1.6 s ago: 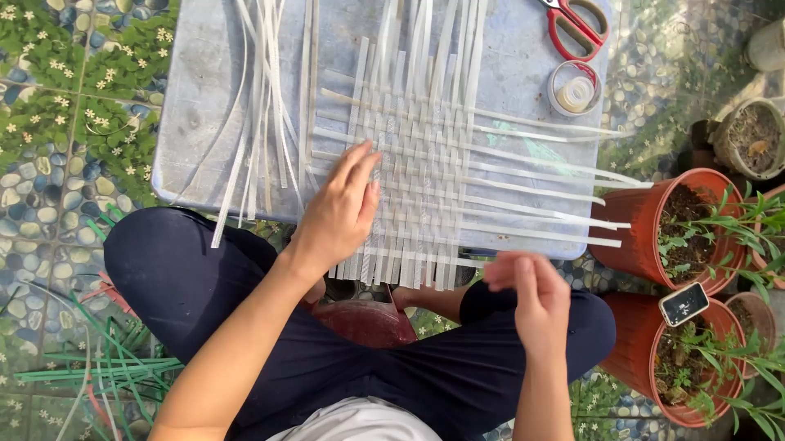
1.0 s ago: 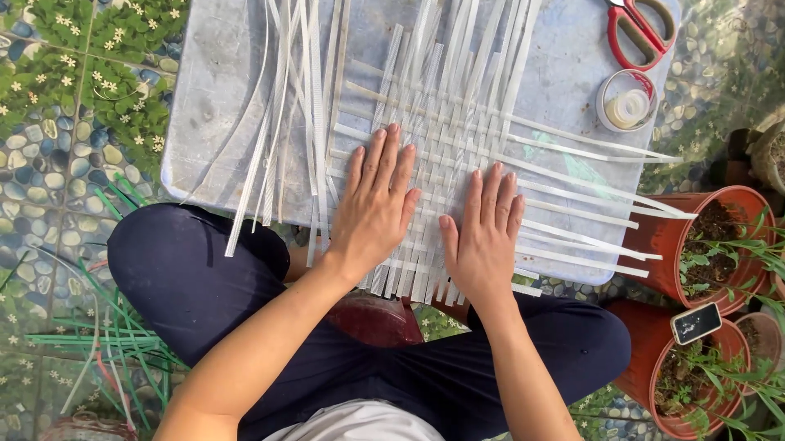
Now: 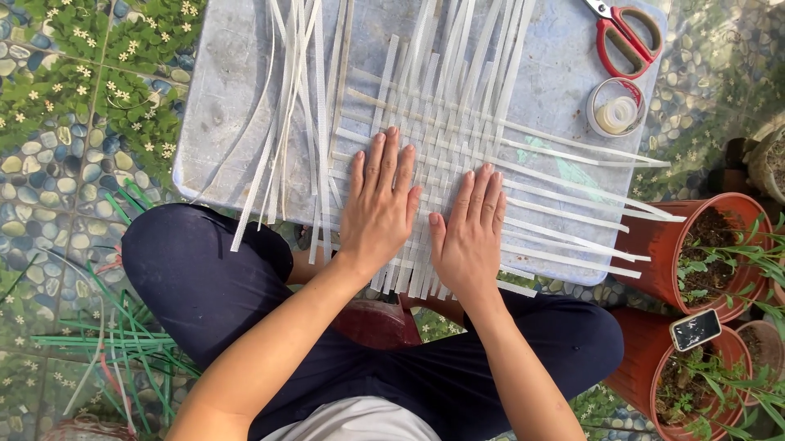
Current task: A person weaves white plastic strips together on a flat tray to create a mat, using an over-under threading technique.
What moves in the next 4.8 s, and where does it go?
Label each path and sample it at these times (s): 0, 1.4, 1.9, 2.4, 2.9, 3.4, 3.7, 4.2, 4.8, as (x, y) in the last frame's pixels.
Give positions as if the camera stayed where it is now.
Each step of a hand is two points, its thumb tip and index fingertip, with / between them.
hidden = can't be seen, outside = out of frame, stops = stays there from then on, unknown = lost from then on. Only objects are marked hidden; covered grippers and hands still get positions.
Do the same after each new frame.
left hand: (419, 189)/(412, 147) (349, 232)/(353, 228) (357, 237)/(358, 230) (376, 246)/(361, 231) (390, 202)/(406, 191) (399, 209)/(404, 204) (398, 199)/(400, 205) (389, 193)/(403, 195) (412, 198)/(411, 186)
right hand: (431, 214)/(468, 175) (544, 258)/(490, 248) (548, 256)/(490, 245) (540, 255)/(495, 240) (416, 210)/(421, 198) (416, 203)/(422, 203) (427, 199)/(429, 202) (440, 198)/(433, 208) (452, 194)/(440, 205)

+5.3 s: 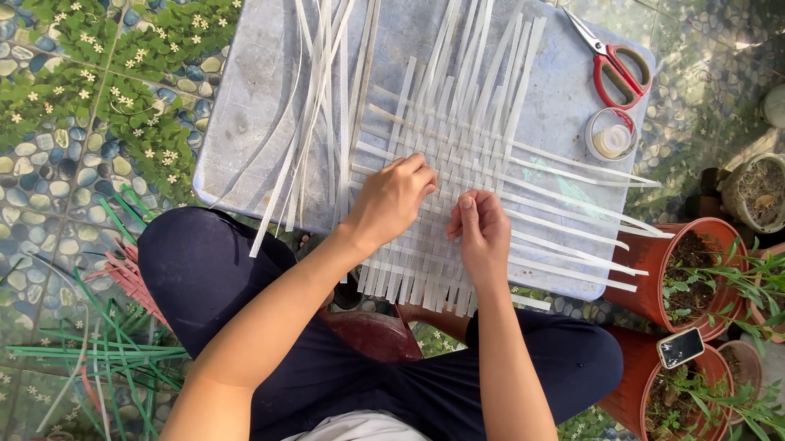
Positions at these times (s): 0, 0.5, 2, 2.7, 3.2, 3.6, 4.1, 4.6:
left hand: (432, 186)/(427, 191) (427, 164)/(425, 172) (437, 151)/(434, 163) (437, 149)/(435, 163) (437, 150)/(434, 163) (407, 132)/(411, 153) (47, 53)/(104, 60) (353, 163)/(334, 174)
right hand: (468, 197)/(458, 206) (465, 198)/(459, 200) (454, 193)/(448, 189) (442, 198)/(443, 167) (442, 199)/(445, 166) (440, 202)/(444, 168) (437, 203)/(445, 168) (437, 199)/(447, 176)

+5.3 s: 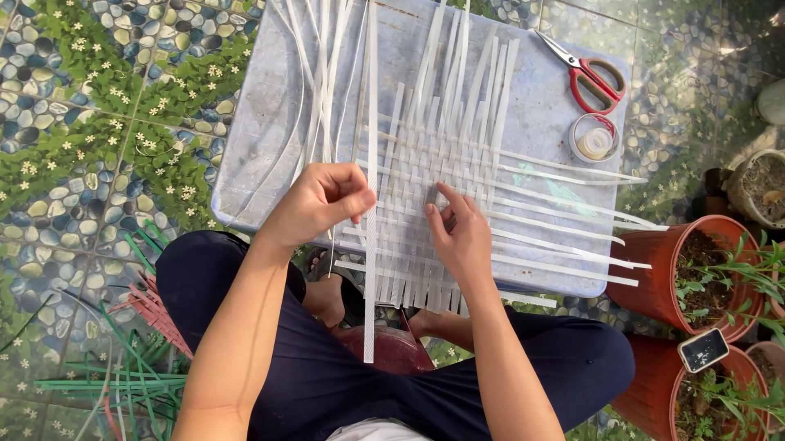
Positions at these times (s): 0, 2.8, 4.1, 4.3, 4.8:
long white plastic strip: (372, 172) (501, 192) (397, 280) (457, 314) (607, 341)
right hand: (432, 206)/(440, 187) (496, 259)/(496, 245) (432, 360)/(423, 356) (468, 351)/(461, 339) (604, 359)/(606, 327)

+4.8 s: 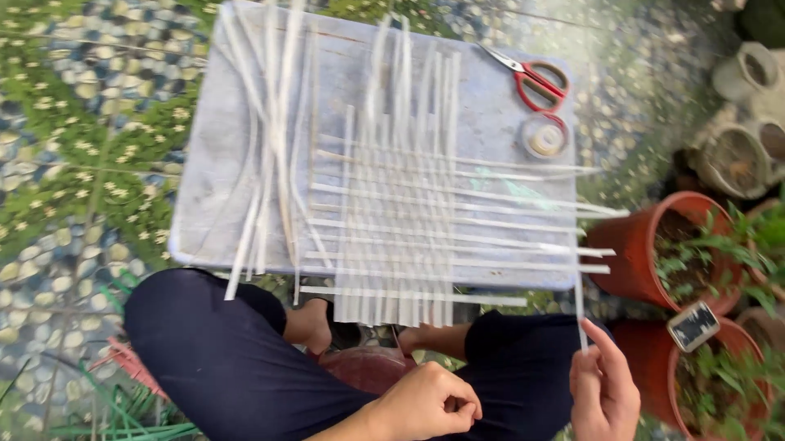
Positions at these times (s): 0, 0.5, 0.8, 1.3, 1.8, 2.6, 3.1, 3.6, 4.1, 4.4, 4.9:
long white plastic strip: (583, 337) (528, 377) (503, 387) (507, 394) (499, 389) (508, 373) (522, 366) (528, 367) (534, 370) (509, 359) (475, 355)
left hand: (468, 407)/(475, 415) (428, 289)/(438, 282) (416, 285)/(428, 277) (436, 295)/(442, 280) (454, 295)/(462, 276) (450, 291)/(463, 277) (448, 260)/(453, 264) (447, 258)/(454, 266) (440, 256)/(455, 264) (450, 256)/(458, 258) (459, 263)/(465, 248)
right hand: (581, 355)/(580, 322) (526, 388)/(516, 358) (503, 397)/(495, 367) (500, 388)/(500, 370) (493, 379)/(492, 367) (500, 364)/(499, 342) (512, 361)/(508, 334) (518, 362)/(513, 335) (523, 362)/(517, 336) (499, 353)/(498, 327) (464, 345)/(470, 319)

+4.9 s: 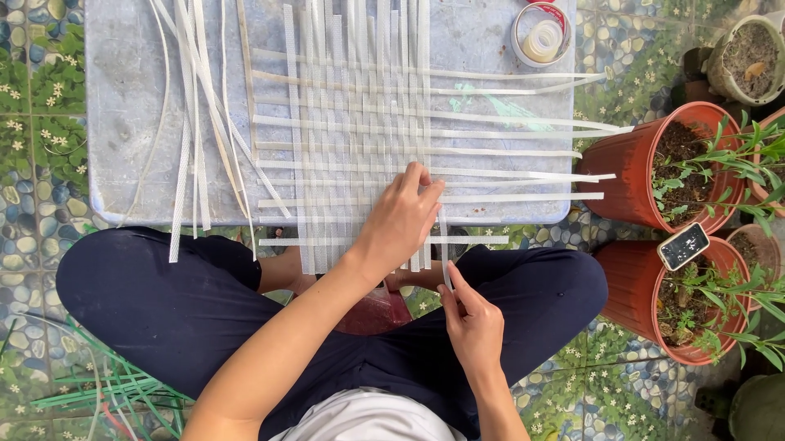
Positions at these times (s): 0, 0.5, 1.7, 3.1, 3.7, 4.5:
long white plastic strip: (456, 300) (495, 292) (440, 302) (447, 304) (446, 295) (452, 293)
left hand: (434, 206)/(440, 188) (438, 206)/(442, 183) (435, 208)/(441, 189) (419, 171)/(436, 175) (429, 176)/(435, 172) (432, 177)/(437, 169)
right hand: (445, 290)/(449, 264) (482, 283)/(486, 263) (440, 254)/(430, 250) (446, 292)/(434, 315) (445, 275)/(431, 296) (451, 292)/(442, 309)

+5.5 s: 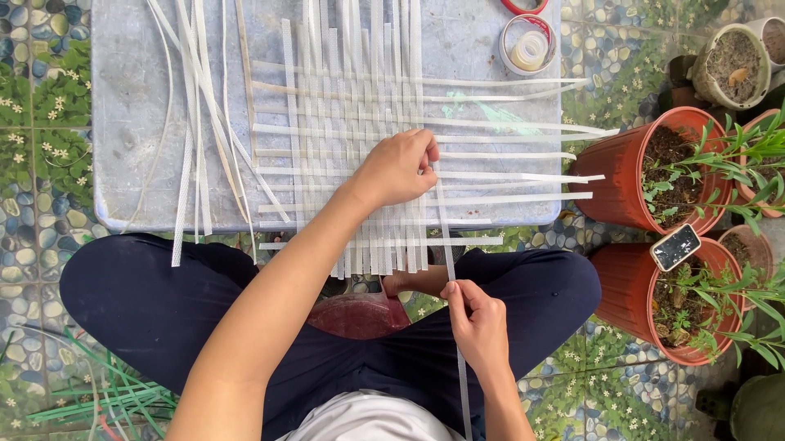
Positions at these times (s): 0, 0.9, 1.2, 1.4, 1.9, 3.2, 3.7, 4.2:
long white plastic strip: (453, 282) (447, 276) (447, 270) (446, 270) (448, 281) (448, 274) (445, 270) (443, 256)
left hand: (425, 170)/(430, 164) (434, 163)/(427, 169) (428, 162)/(431, 157) (423, 150)/(430, 142) (413, 151)/(432, 143) (424, 144)/(438, 133) (427, 149)/(434, 128) (432, 150)/(443, 112)
right hand: (453, 285)/(443, 301) (447, 269)/(437, 293) (447, 266)/(434, 286) (445, 272)/(434, 292) (444, 286)/(439, 313) (447, 286)/(434, 301) (444, 281)/(433, 297) (443, 266)/(429, 282)

